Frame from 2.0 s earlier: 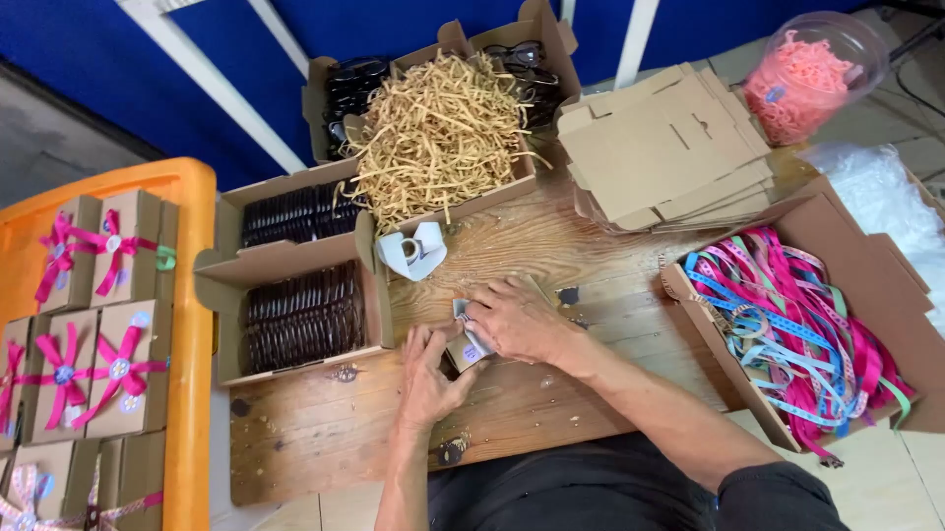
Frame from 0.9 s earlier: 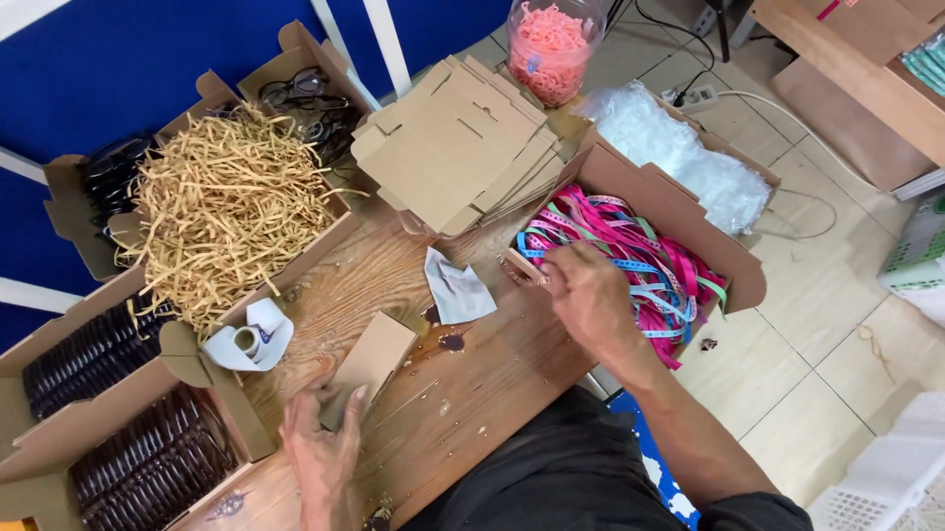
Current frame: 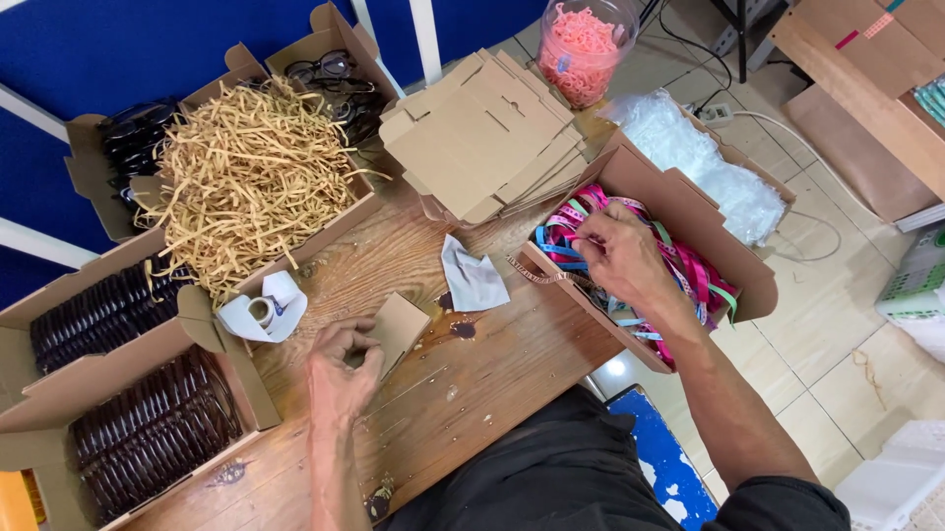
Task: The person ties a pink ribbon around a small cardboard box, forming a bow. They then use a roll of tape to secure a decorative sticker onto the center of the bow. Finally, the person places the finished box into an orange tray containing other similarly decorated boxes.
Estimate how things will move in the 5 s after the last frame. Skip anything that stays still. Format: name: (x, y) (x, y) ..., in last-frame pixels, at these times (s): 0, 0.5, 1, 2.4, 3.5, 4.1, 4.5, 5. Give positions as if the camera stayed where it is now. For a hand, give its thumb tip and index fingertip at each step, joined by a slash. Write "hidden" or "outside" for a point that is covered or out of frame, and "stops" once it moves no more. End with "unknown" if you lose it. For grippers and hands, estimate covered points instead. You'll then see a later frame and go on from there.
small cardboard box: (390, 333) (381, 333) (345, 351) (368, 337) (369, 348) (385, 344) (375, 345) (365, 343)
pink ribbon: (588, 236) (466, 250) (353, 321) (349, 306) (352, 311) (376, 313) (391, 376) (375, 381)
left hand: (376, 352)/(380, 349) (362, 340)/(375, 340) (322, 316)/(335, 305) (343, 328)/(338, 314) (316, 327)/(323, 320) (333, 337)/(341, 329) (339, 333)/(332, 308) (334, 345)/(331, 315)
right hand: (579, 244)/(579, 239) (384, 283)/(365, 283) (366, 312)/(355, 316) (368, 269)/(373, 272) (389, 296)/(380, 295) (429, 336)/(425, 337) (401, 394)/(408, 378) (380, 409)/(353, 405)

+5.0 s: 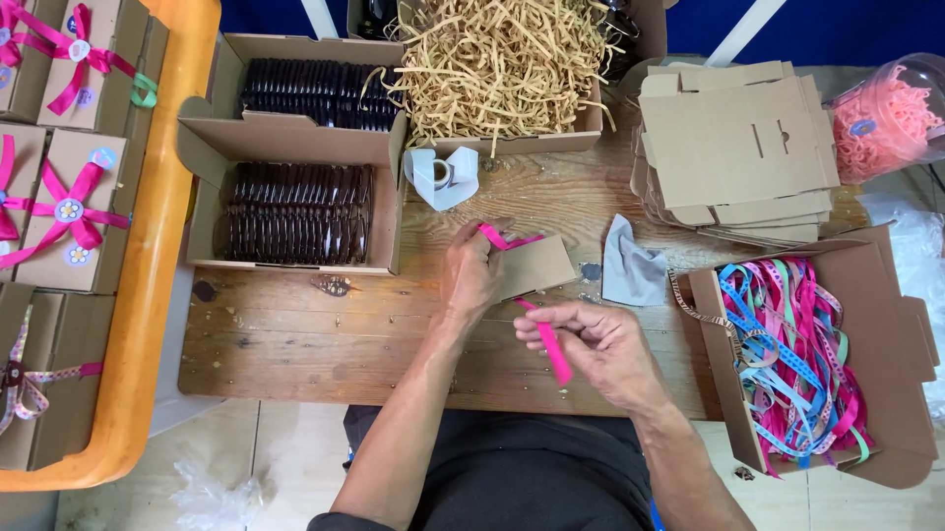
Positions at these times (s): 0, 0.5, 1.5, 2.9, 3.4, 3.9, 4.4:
pink ribbon: (529, 305) (509, 271) (514, 243) (519, 254) (515, 246) (518, 249) (517, 255)
left hand: (494, 249)/(511, 223) (505, 248)/(514, 223) (482, 133)/(492, 114) (522, 218)/(524, 215) (511, 214)/(515, 216) (518, 218)/(518, 214) (512, 216)/(518, 224)
right hand: (541, 334)/(522, 315) (507, 274)/(503, 265) (521, 242)/(516, 259) (522, 233)/(518, 248) (524, 227)/(528, 221) (526, 205)/(518, 218) (532, 197)/(517, 215)

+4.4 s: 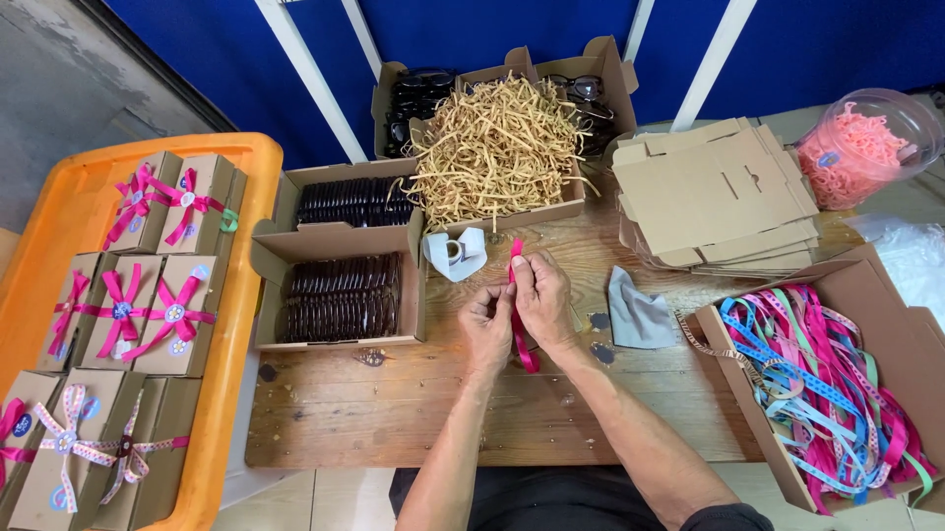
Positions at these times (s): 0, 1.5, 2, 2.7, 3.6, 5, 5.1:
small cardboard box: (520, 333) (513, 332) (502, 341) (511, 334) (522, 328) stops
pink ribbon: (517, 310) (522, 311) (500, 334) (493, 310) (511, 312) (495, 302) (494, 301)
left hand: (509, 277)/(515, 284) (512, 340)/(511, 336) (507, 343)/(504, 339) (510, 348)/(506, 339) (510, 341)/(515, 324) (514, 330)/(508, 343) (512, 331)/(508, 342)
right hand: (521, 259)/(511, 276) (514, 265)/(510, 283) (486, 314)/(491, 331) (475, 264)/(478, 283) (501, 268)/(498, 283) (532, 328)/(530, 320) (525, 340)/(520, 334)

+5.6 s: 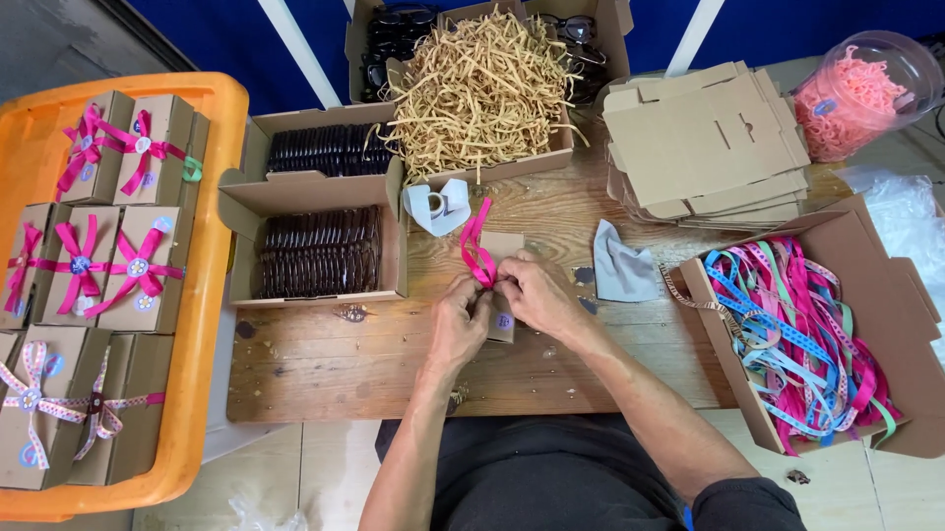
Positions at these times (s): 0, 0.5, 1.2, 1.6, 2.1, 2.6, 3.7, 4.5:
pink ribbon: (478, 255) (479, 250) (493, 251) (497, 244) (488, 244) (486, 239) (487, 256) (488, 255)
left hand: (493, 293)/(494, 296) (487, 286)/(489, 290) (486, 275)/(492, 253) (493, 277)/(490, 257) (496, 275)/(489, 258) (494, 278)/(488, 260) (495, 279)/(474, 257) (491, 285)/(492, 273)
right hand: (501, 286)/(497, 285) (495, 283)/(495, 279) (496, 280)/(499, 274) (501, 269)/(503, 264) (494, 292)/(491, 290) (499, 279)/(499, 279) (505, 269)/(501, 268) (509, 271)/(508, 284)

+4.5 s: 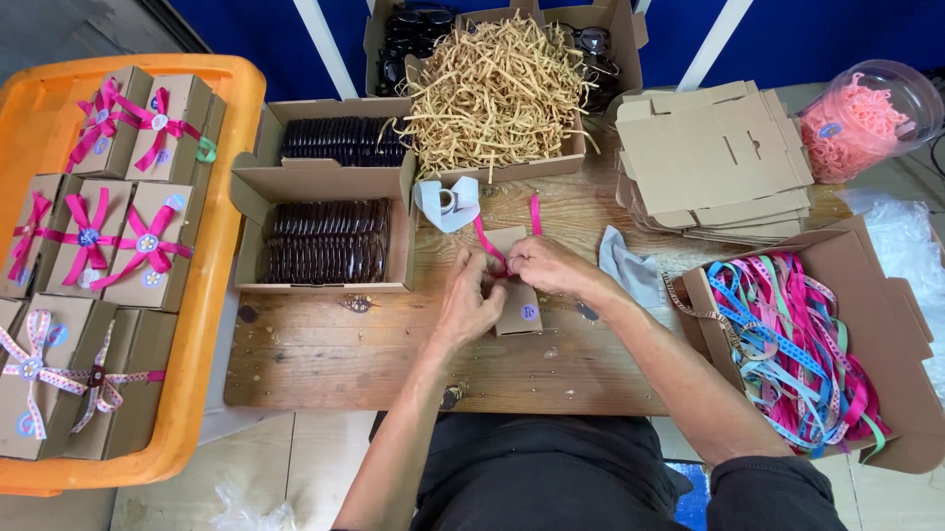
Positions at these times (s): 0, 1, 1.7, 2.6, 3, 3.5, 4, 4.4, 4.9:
pink ribbon: (498, 254) (500, 253) (500, 283) (503, 263) (509, 252) (501, 239) (512, 236) (521, 232) (520, 230)
left hand: (498, 284)/(500, 272) (501, 292)/(494, 286) (470, 298)/(470, 301) (511, 243)/(507, 240) (521, 229)/(519, 233) (523, 232)/(517, 229) (525, 228)/(519, 232) (491, 267)/(491, 259) (493, 271)/(493, 267)
right hand: (517, 270)/(516, 283) (509, 272)/(502, 285) (520, 272)/(515, 273) (524, 285)/(521, 282) (509, 276)/(513, 267) (512, 270)/(509, 273) (511, 275)/(507, 269) (514, 267)/(505, 272) (507, 272)/(504, 251)

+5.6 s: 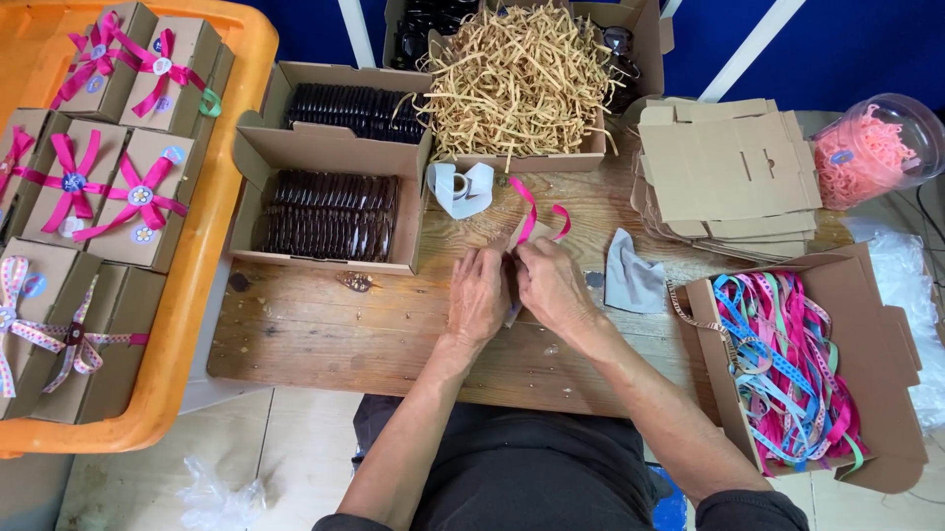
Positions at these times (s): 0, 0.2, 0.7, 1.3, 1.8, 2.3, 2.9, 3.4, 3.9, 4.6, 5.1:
pink ribbon: (527, 230) (537, 229) (513, 256) (508, 254) (505, 265) (512, 268) (513, 268) (506, 268) (508, 270) (519, 269) (520, 265)
left hand: (500, 269)/(505, 248) (500, 267)/(503, 250) (511, 272)/(495, 237) (508, 280)/(509, 256) (498, 273)/(498, 285) (496, 279)/(494, 281) (495, 280)/(498, 281) (486, 273)/(488, 276) (494, 277)/(497, 282) (522, 273)/(526, 266) (524, 266)/(518, 254)
right hand: (517, 265)/(519, 268) (520, 269)/(523, 269) (521, 262)/(518, 266) (524, 263)/(518, 266) (526, 263)/(525, 265) (539, 262)/(536, 264) (538, 264)/(536, 264) (534, 278)/(546, 275) (525, 279)/(541, 273) (540, 278)/(532, 289) (542, 274)/(533, 282)

